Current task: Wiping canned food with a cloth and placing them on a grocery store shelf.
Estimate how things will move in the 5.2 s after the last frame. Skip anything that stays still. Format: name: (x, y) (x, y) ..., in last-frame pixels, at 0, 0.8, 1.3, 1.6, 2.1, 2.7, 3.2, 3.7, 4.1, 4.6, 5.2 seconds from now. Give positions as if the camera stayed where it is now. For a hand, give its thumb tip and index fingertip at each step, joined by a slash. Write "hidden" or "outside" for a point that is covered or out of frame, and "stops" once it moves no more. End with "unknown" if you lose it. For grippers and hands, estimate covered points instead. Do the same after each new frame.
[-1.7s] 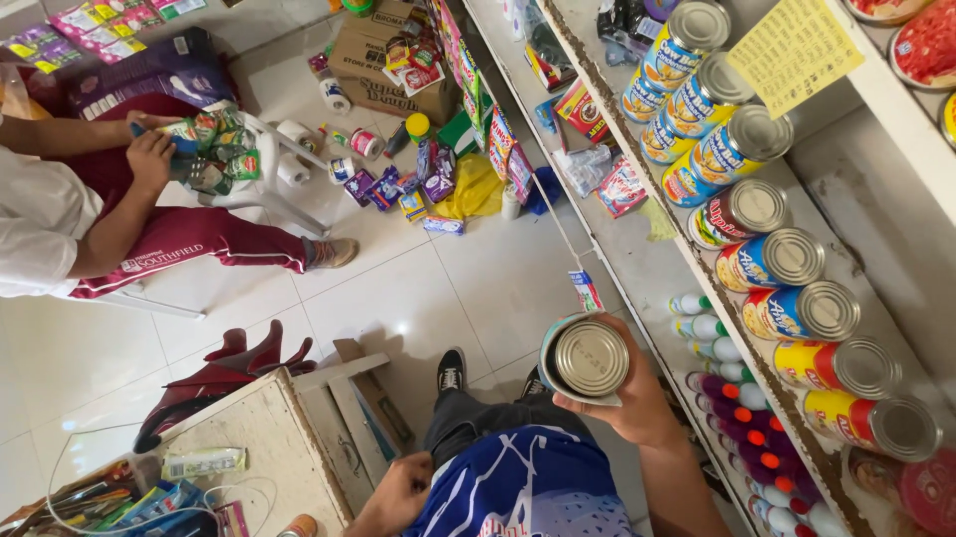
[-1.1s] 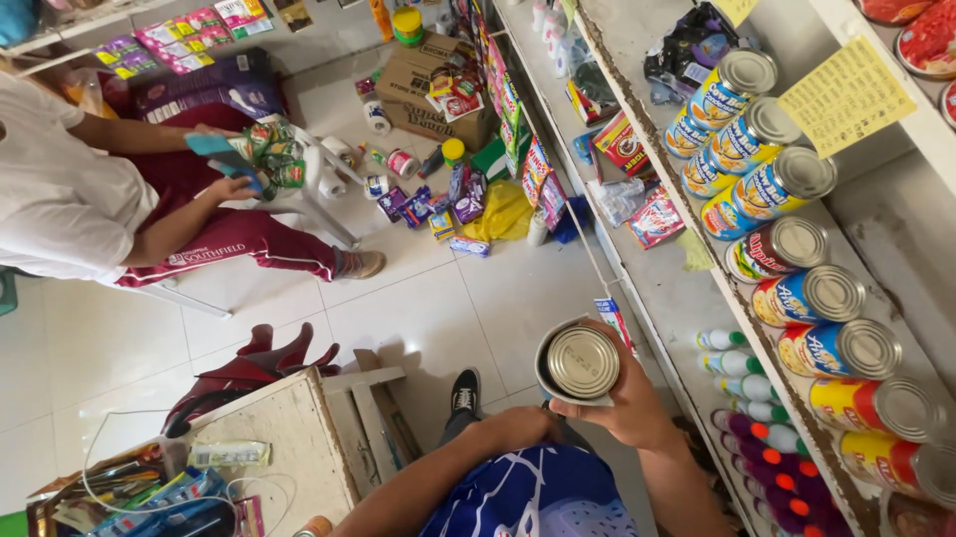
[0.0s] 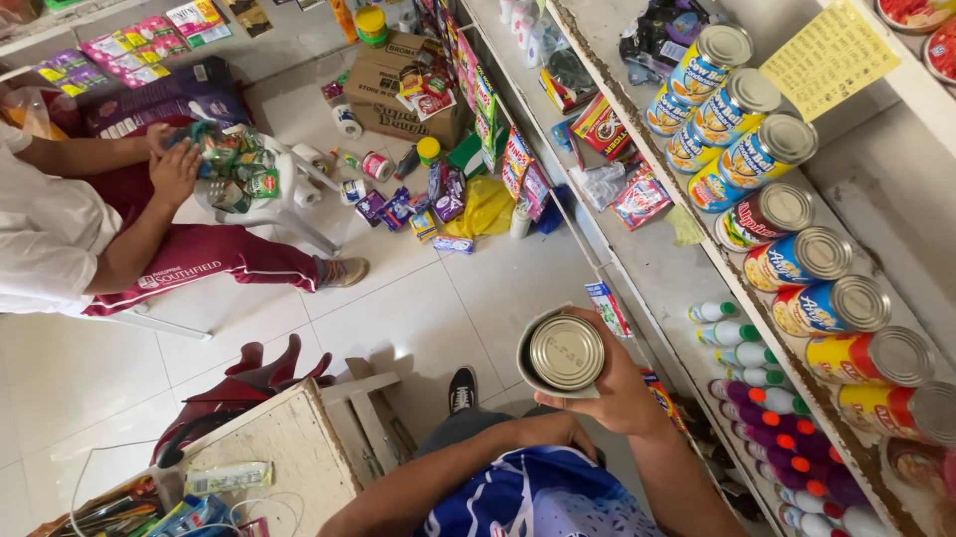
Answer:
orange-labelled food can: (566, 355) (556, 349) (556, 357) (538, 350) (538, 348) (519, 364) (539, 363) (564, 386) (552, 373) (537, 331) (590, 361)
teal and grey cloth: (527, 358) (519, 353) (518, 364) (508, 352) (509, 333) (491, 342) (508, 341) (536, 354) (516, 345) (492, 307) (552, 339)
left hand: (584, 468)/(594, 472) (447, 459)/(463, 424) (474, 325)/(504, 303) (498, 370)/(526, 298) (552, 382)/(544, 293) (528, 401)/(550, 312) (540, 415)/(563, 304) (575, 404)/(585, 325) (559, 402)/(564, 313) (510, 343)/(536, 278) (535, 429)/(563, 275)
right hand: (542, 404)/(557, 317) (524, 396)/(540, 316) (526, 390)/(548, 313) (527, 416)/(545, 315) (530, 365)/(565, 318) (513, 393)/(543, 326) (540, 381)/(562, 340) (558, 411)/(594, 365) (577, 377)/(568, 331) (554, 374)/(576, 306) (586, 379)/(600, 326)

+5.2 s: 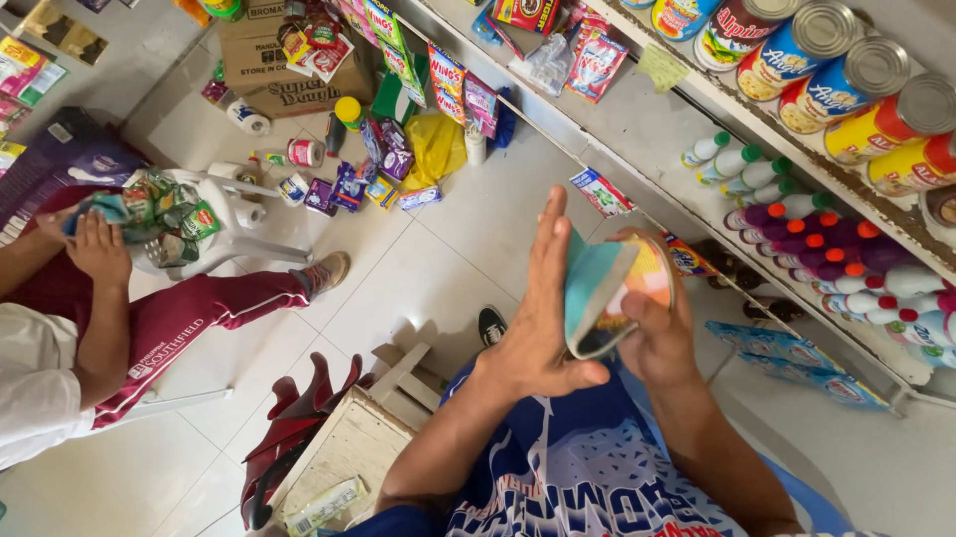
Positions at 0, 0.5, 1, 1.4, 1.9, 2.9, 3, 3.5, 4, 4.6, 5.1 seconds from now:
orange-labelled food can: (630, 286) (603, 289) (612, 281) (615, 281) (612, 267) (613, 273) (610, 272) (577, 268) (606, 258) (870, 249) outside
teal and grey cloth: (589, 289) (559, 277) (562, 279) (563, 284) (565, 288) (544, 267) (538, 263) (545, 209) (578, 223) (814, 235) (851, 216)
left hand: (612, 390)/(568, 214) (579, 367)/(547, 207) (577, 353)/(550, 208) (552, 336)/(542, 200) (551, 329)/(539, 201) (531, 250)/(495, 176) (534, 242)/(483, 182) (517, 313)/(506, 223) (556, 263)/(554, 184) (770, 250)/(793, 170) (823, 216)/(831, 159)
right hand: (630, 302)/(617, 238) (609, 321)/(605, 239) (616, 293)/(604, 230) (623, 293)/(596, 229) (622, 275)/(601, 229) (635, 280)/(600, 216) (635, 284)/(605, 220) (633, 273)/(592, 234) (587, 323)/(623, 230) (836, 277)/(890, 219) outside

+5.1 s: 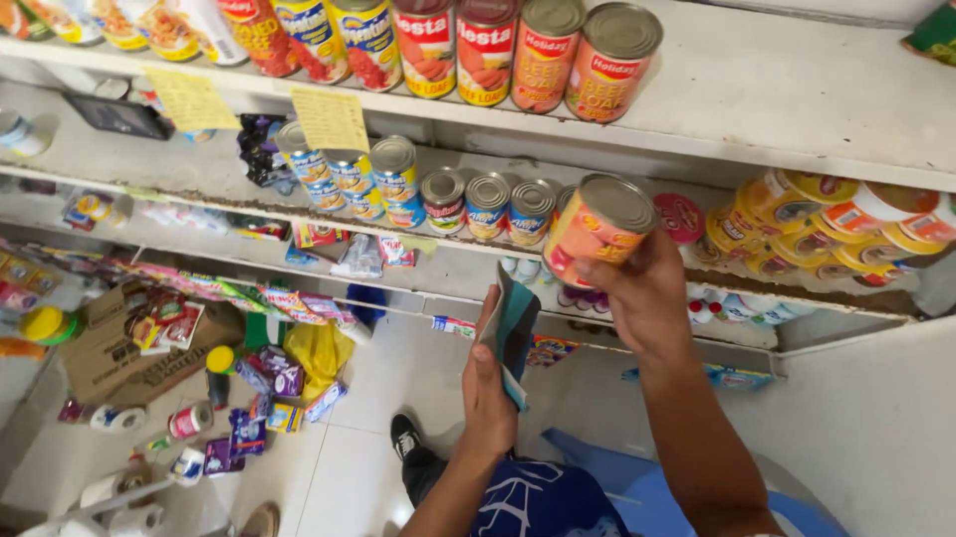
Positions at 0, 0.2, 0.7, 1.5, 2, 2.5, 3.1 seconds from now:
orange-labelled food can: (599, 230) (615, 213) (549, 287) (540, 331) (523, 337) (608, 207) (638, 103)
teal and grey cloth: (512, 331) (527, 317) (501, 264) (509, 315) (487, 321) stops
left hand: (478, 348)/(495, 292) (488, 330)/(511, 280) (481, 301)/(473, 220) (487, 330)/(503, 269) (462, 331)/(473, 270) (456, 335)/(479, 280) (460, 320)/(482, 275)
right hand: (584, 272)/(610, 209) (600, 256)/(636, 187) (519, 330)/(565, 250) (533, 347)/(537, 305) (519, 362)/(521, 308) (574, 250)/(622, 182) (588, 143)/(651, 87)

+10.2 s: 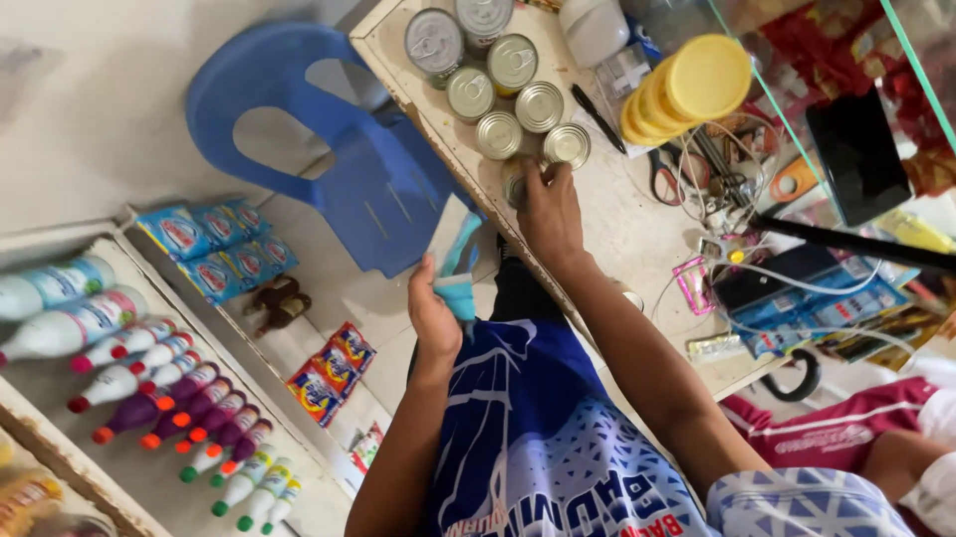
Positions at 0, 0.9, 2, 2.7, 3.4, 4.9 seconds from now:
teal and grey cloth: (456, 257) (765, 434) outside outside outside outside
orange-labelled food can: (518, 183) (752, 495) outside outside outside outside
left hand: (425, 255)/(439, 248) (733, 470)/(761, 413) outside outside outside outside
right hand: (526, 205)/(527, 160) (694, 483)/(728, 453) outside outside outside outside

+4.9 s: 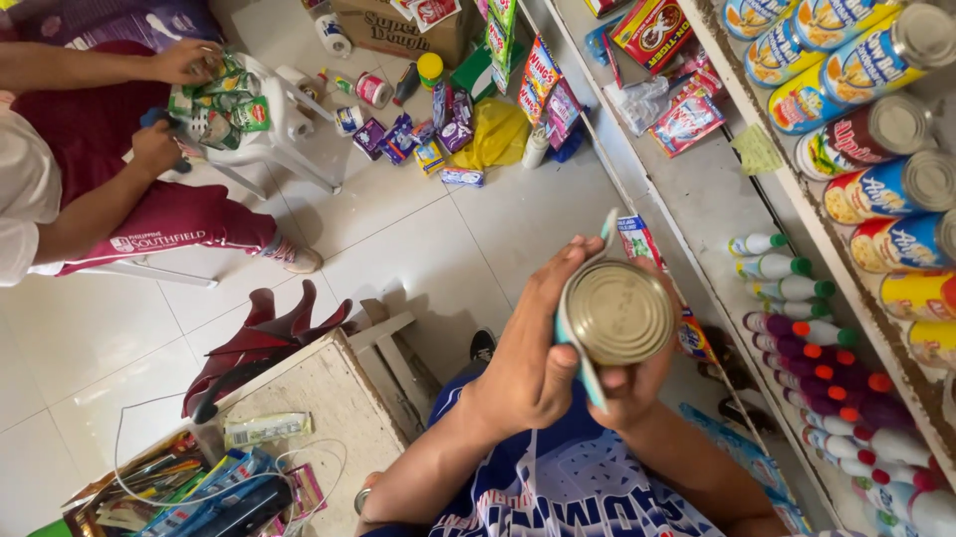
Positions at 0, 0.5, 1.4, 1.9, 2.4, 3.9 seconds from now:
teal and grey cloth: (574, 325) (601, 292) (586, 323) (580, 343) (584, 342) (573, 331)
orange-labelled food can: (617, 316) (634, 280) (623, 314) (625, 358) (607, 378) (602, 374)
left hand: (573, 347)/(583, 255) (572, 285)/(619, 205) (615, 362)/(603, 247) (629, 410)/(622, 283) (629, 412)/(623, 312) (611, 425)/(621, 305)
right hand: (604, 377)/(639, 263) (609, 350)/(658, 239) (652, 362)/(647, 270) (623, 373)/(654, 296) (605, 381)/(646, 317) (601, 392)/(628, 333)

